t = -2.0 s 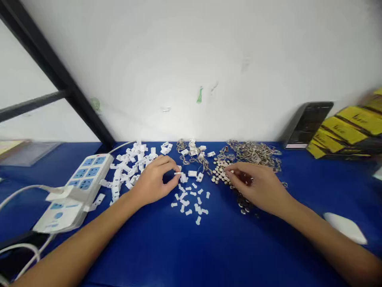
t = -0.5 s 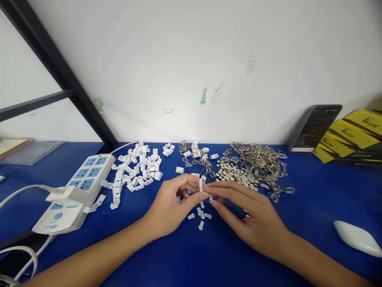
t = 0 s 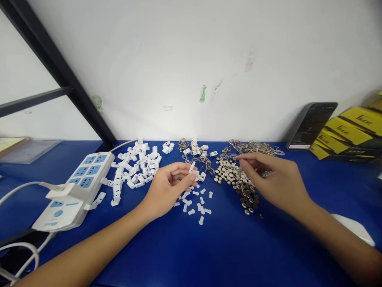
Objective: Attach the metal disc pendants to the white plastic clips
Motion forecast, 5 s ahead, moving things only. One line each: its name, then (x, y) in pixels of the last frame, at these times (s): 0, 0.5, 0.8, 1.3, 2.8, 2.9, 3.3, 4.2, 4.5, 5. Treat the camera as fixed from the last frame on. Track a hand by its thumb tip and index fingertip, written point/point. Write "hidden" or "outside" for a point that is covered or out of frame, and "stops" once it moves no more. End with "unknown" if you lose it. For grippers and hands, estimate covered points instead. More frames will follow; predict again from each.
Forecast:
white plastic clip: (193, 168) (193, 165) (193, 168) (192, 167) (204, 185) (198, 183) hidden hidden hidden hidden
white plastic clip with metal hook: (214, 154) (214, 154) (214, 154) (214, 154) (214, 154) (214, 154) (214, 154) (222, 146) (240, 145) (231, 158)
left hand: (198, 174)/(197, 170) (194, 169)/(198, 165) (195, 171)/(200, 167) (194, 169)/(198, 167) (202, 192)/(203, 186) (196, 189)/(200, 180) (162, 161)/(166, 158) (159, 163)/(160, 159) (177, 171)/(183, 166) (179, 171)/(182, 167)
right hand: (242, 162)/(237, 159) (222, 182)/(219, 179) (221, 184)/(218, 182) (222, 183)/(220, 182) (225, 149)/(229, 152) (220, 145)/(222, 148) (216, 147)/(217, 149) (223, 149)/(222, 146) (240, 150)/(236, 142) (234, 162)/(230, 156)

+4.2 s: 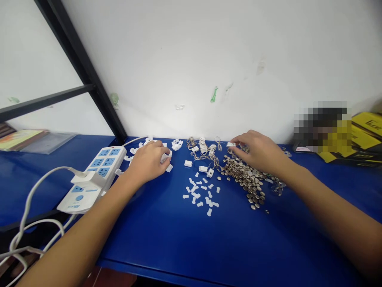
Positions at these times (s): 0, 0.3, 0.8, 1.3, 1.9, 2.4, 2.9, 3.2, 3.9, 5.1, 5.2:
white plastic clip with metal hook: (188, 163) (190, 164) (187, 165) (204, 161) (183, 144) (185, 143) (206, 165) (206, 167) (208, 170) (211, 176) (213, 178)
white plastic clip with metal hook: (231, 144) (249, 143) (240, 155) (198, 201) (193, 201) (197, 148) hidden hidden hidden hidden hidden
left hand: (170, 157)/(170, 154) (187, 166)/(193, 162) (189, 166)/(191, 162) (203, 161)/(202, 155) (181, 143)/(180, 140) (183, 143)/(185, 144) (208, 167)/(209, 156) (210, 171)/(204, 156) (212, 168)/(217, 178) (215, 184)/(221, 188) (217, 187)/(226, 186)
right hand: (231, 147)/(230, 145) (250, 148)/(245, 140) (242, 159)/(238, 154) (230, 170)/(224, 161) (197, 206)/(199, 205) (202, 158)/(198, 152) (215, 175)/(211, 164) (215, 177)/(211, 166) (214, 177)/(209, 167) (219, 172)/(211, 174) (219, 171)/(213, 176)

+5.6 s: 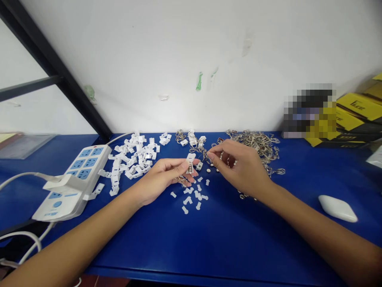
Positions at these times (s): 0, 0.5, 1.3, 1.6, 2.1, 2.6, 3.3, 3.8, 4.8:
white plastic clip with metal hook: (190, 161) (188, 158) (190, 161) (190, 161) (191, 161) (191, 162) (195, 166) (193, 165) (216, 163)
left hand: (192, 162)/(200, 167) (189, 159)/(195, 166) (191, 161)/(197, 166) (191, 161)/(197, 161) (191, 162)/(197, 161) (192, 163)/(198, 168) (199, 170)/(204, 172) (203, 171)/(200, 172) (223, 160)/(225, 165)
right hand: (210, 155)/(209, 158) (203, 181)/(202, 181) (208, 183)/(211, 185) (202, 187)/(203, 187) (199, 200)/(199, 195) (198, 184)/(200, 186) (203, 170)/(199, 174) (202, 171)/(199, 175) (241, 148)/(239, 148)

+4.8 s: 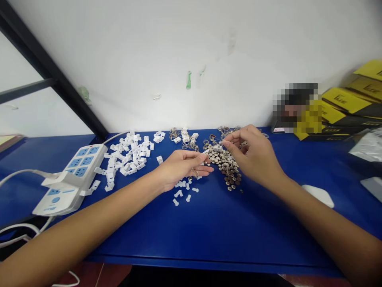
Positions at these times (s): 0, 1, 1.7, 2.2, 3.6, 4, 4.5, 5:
white plastic clip with metal hook: (204, 158) (197, 168) (196, 167) (198, 169) (185, 154) (187, 155) (189, 155) (190, 159)
left hand: (209, 155)/(212, 160) (196, 167)/(200, 167) (194, 168)/(198, 164) (197, 169)/(200, 165) (183, 153)/(185, 151) (185, 154)/(187, 152) (186, 156)/(188, 154) (187, 156)/(191, 155)
right hand: (226, 143)/(225, 144) (203, 168)/(206, 171) (199, 167)/(200, 170) (198, 166)/(199, 169) (193, 181)/(191, 181) (193, 180)/(193, 179) (192, 176)/(195, 177) (207, 164)/(206, 166)

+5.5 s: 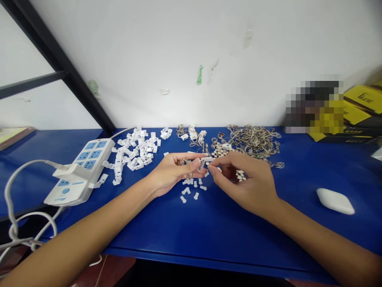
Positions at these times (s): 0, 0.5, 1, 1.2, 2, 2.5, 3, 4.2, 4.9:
white plastic clip with metal hook: (205, 162) (207, 164) (208, 163) (200, 155) (207, 168) (208, 171) hidden hidden hidden
white plastic clip with metal hook: hidden hidden hidden hidden hidden hidden (192, 155) (192, 155) (185, 141)
left hand: (203, 162)/(207, 156) (212, 176)/(208, 161) (207, 165)/(208, 157) (200, 155)/(201, 149) (208, 167)/(213, 160) (209, 169)/(213, 162) (154, 142)/(157, 139) (163, 148)/(166, 142) (185, 143)/(191, 141)
right hand: (214, 169)/(212, 170) (207, 171)/(204, 174) (209, 169)/(208, 175) (214, 162)/(215, 168) (211, 161)/(208, 162) (217, 163)/(215, 167) (222, 159)/(221, 162) stops

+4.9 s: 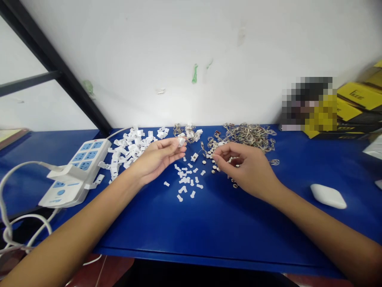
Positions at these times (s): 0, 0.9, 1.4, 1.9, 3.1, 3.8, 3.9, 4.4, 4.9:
white plastic clip with metal hook: (181, 140) (200, 160) (202, 166) (197, 159) (208, 165) (203, 164) (205, 163) (199, 159) (194, 163)
left hand: (181, 142)/(187, 140) (202, 159)/(206, 159) (203, 163)/(204, 170) (198, 155)/(199, 161) (201, 170)/(215, 163) (200, 169)/(209, 161) (200, 169)/(209, 162) (201, 162)/(207, 156) (196, 150)/(206, 159)
right hand: (215, 157)/(215, 160) (208, 168)/(205, 165) (210, 169)/(210, 170) (207, 171)/(206, 174) (208, 166)/(205, 172) (204, 165)/(200, 172) (205, 166)/(202, 174) (204, 160)/(197, 172) (194, 176)/(201, 190)

